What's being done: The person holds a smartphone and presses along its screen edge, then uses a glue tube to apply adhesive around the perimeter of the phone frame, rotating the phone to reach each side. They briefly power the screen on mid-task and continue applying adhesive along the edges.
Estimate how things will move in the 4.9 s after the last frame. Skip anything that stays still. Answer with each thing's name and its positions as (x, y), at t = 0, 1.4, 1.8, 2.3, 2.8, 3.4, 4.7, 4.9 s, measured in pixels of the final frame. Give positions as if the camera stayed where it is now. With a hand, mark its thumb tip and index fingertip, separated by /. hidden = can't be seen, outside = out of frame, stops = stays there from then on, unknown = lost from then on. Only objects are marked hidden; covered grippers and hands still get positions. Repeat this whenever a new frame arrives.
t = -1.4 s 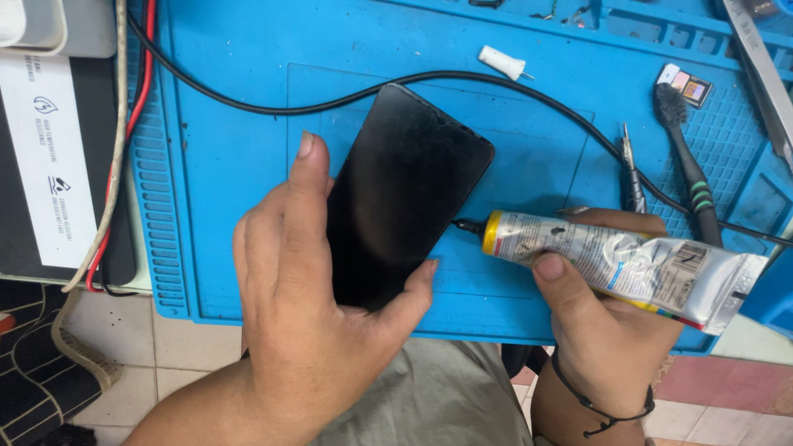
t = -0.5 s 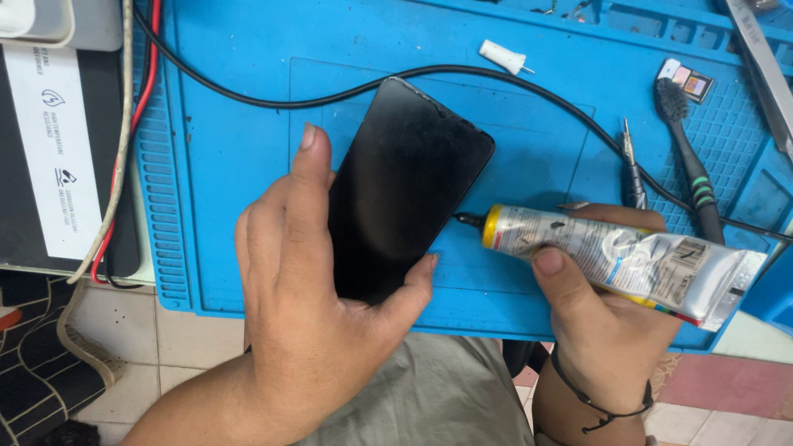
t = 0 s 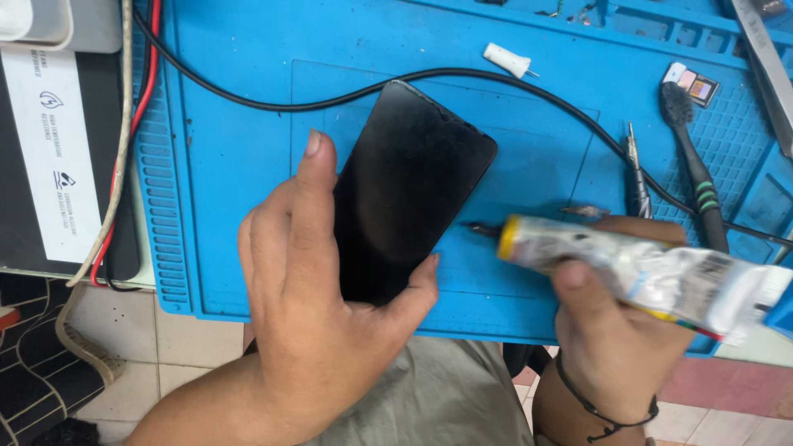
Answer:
black smartphone: (399, 202) (402, 168) (404, 174) (407, 187) (402, 230) (386, 240) (381, 210) (383, 212)
silver glue tube with yellow collar: (638, 269) (622, 250) (617, 257) (624, 271) (611, 242) (594, 251) (577, 310) (580, 307)
left hand: (425, 262)/(314, 140) (431, 239)/(318, 108) (432, 244)/(319, 115) (433, 257)/(323, 133) (433, 285)/(321, 185) (408, 316)/(288, 215) (402, 291)/(266, 181) (401, 292)/(265, 186)
right hand: (567, 264)/(603, 241) (549, 247)/(591, 222) (536, 252)/(575, 236) (556, 261)/(588, 243) (589, 269)/(595, 216) (570, 277)/(579, 234) (501, 294)/(549, 278) (509, 297)/(555, 279)

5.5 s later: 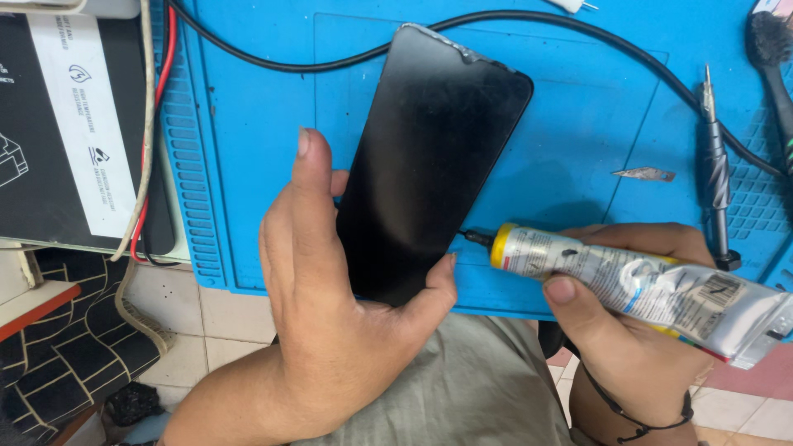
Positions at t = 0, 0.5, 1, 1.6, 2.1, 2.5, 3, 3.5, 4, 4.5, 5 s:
black smartphone: (425, 168) (427, 175) (432, 179) (421, 219) (437, 213) (437, 208) (461, 212) (469, 207) (473, 205) (470, 204) (466, 204)
silver glue tube with yellow collar: (633, 285) (638, 285) (713, 234) (691, 199) (676, 203) (737, 261) (639, 333) (630, 332) stops
left hand: (442, 260)/(304, 140) (442, 263)/(305, 148) (443, 267)/(308, 155) (450, 279)/(311, 160) (460, 228)/(412, 123) (470, 216)/(430, 119) (468, 206)/(453, 148) (474, 206)/(467, 144) (470, 205)/(470, 137) (468, 200)/(476, 134) (472, 200)/(473, 128)
right hand: (550, 273)/(599, 250) (555, 274)/(600, 256) (702, 273)/(696, 231) (678, 222)/(657, 177) (709, 256)/(661, 198) (769, 320)/(727, 254) (576, 323)/(629, 295) (560, 318)/(616, 293) (563, 319)/(622, 291) (560, 319)/(616, 296) (558, 322)/(611, 298)

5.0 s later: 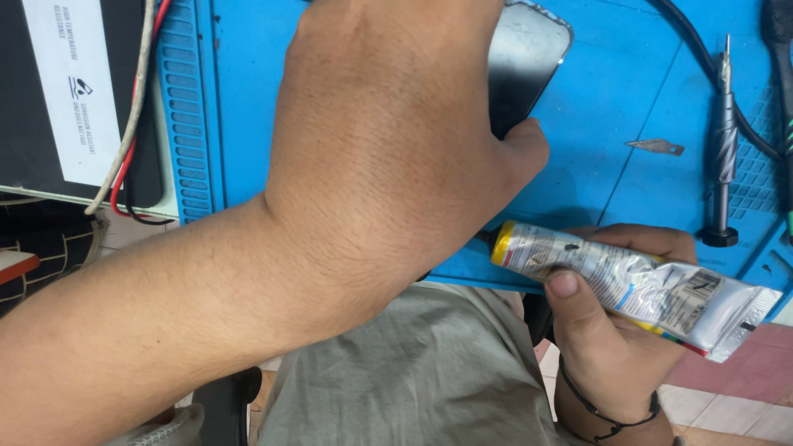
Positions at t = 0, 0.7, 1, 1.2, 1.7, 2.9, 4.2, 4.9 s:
black smartphone: (493, 119) (491, 118) (491, 119) (492, 119) (497, 122) (499, 138) (502, 137) (516, 125)
silver glue tube with yellow collar: (627, 281) (622, 285) (620, 289) (617, 291) (615, 296) (601, 313) (599, 321) (649, 313)
left hand: (496, 123)/(514, 22) (526, 118)/(507, 11) (528, 115)/(509, 14) (525, 117)/(512, 20) (516, 123)/(509, 37) (506, 125)/(522, 51) (505, 130)/(536, 39) (531, 125)/(537, 24)
right hand: (562, 269)/(611, 249) (552, 272)/(597, 252) (549, 277)/(596, 258) (546, 281)/(591, 261) (543, 287)/(586, 265) (526, 306)/(572, 279) (527, 317)/(567, 286) (589, 323)/(615, 288)

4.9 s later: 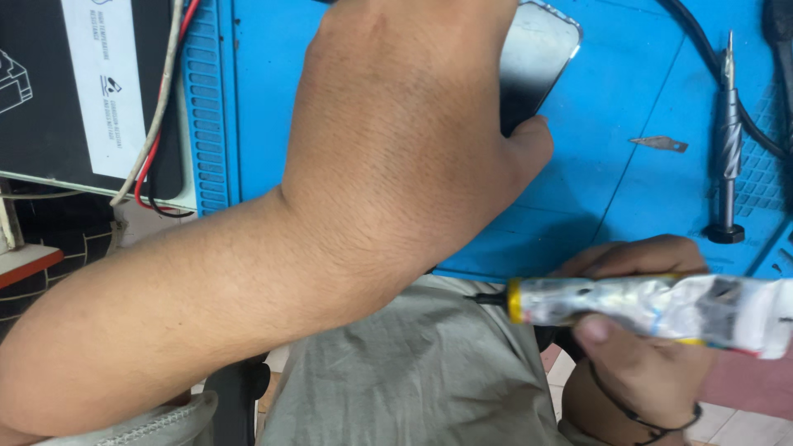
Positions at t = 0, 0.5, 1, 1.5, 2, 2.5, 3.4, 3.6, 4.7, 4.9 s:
black smartphone: (503, 118) (516, 99) (473, 114) (481, 121) (487, 133) (441, 139) (416, 135) (430, 144) (424, 144) (418, 143)
silver glue tube with yellow collar: (644, 307) (740, 240) outside outside stops
left hand: (520, 119)/(517, 20) (534, 97)/outside (512, 122)/outside (524, 119)/outside (558, 120)/outside (524, 114)/outside (358, 250)/(213, 106) (365, 266)/(236, 121) (313, 248)/(221, 108) (317, 246)/(221, 107)
right hand: (585, 318)/(612, 284) (760, 274)/(726, 244) outside (529, 285)/(538, 243) (486, 263)/(504, 184) (494, 233)/(503, 164) (501, 119)/(486, 97) (481, 157)/(493, 103) (398, 230)/(494, 83) (394, 231)/(486, 75)

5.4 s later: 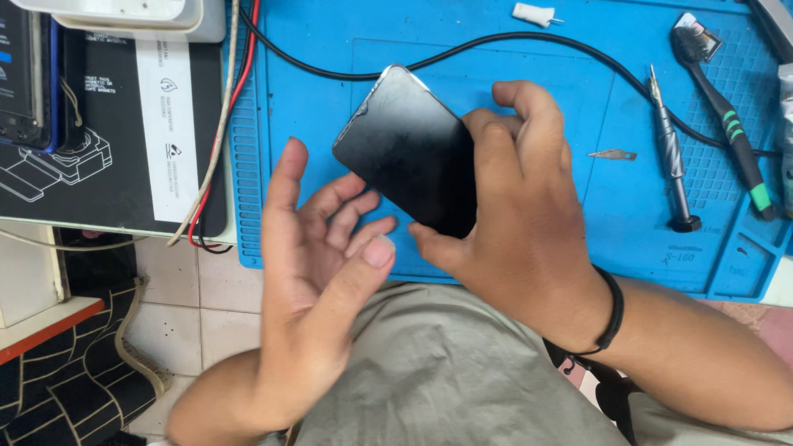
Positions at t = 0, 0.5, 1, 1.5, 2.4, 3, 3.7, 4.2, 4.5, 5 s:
black smartphone: (434, 165) (402, 176) (412, 182) (421, 180) (432, 179) (434, 172) (433, 161) (422, 163) stops
silver glue tube with yellow collar: (788, 142) (788, 142) (788, 142) outside outside (753, 214) (714, 184) (694, 177) (692, 176) (696, 183)
left hand: (380, 248)/(292, 142) (378, 258)/(398, 106) (372, 232)/(388, 118) (361, 230)/(381, 114) (369, 225)/(391, 110) (384, 228)/(389, 105) (390, 210)/(379, 95) (380, 210)/(368, 101) stops
right hand: (421, 230)/(471, 118) (421, 238)/(432, 123) (452, 262)/(485, 116) (775, 173)/outside outside (713, 200)/(734, 168) (665, 162)/(692, 144) (646, 155)/(668, 132) (643, 155)/(663, 132) (641, 162)/(669, 138)

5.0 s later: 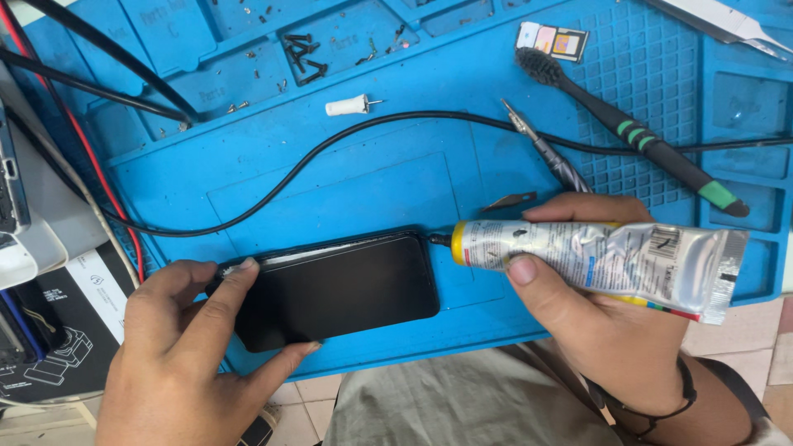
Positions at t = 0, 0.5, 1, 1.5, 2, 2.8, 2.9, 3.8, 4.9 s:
silver glue tube with yellow collar: (595, 258) (591, 268) (590, 268) (594, 275) (594, 280) (591, 285) (591, 286) (590, 291) (589, 302)
right hand: (515, 261)/(547, 216) (512, 266)/(544, 232) (513, 264)/(546, 229) (514, 274)/(546, 234) (513, 277)/(544, 243) (515, 283)/(541, 247) (515, 285)/(541, 249) (513, 292)/(536, 260) (522, 302)/(547, 264)

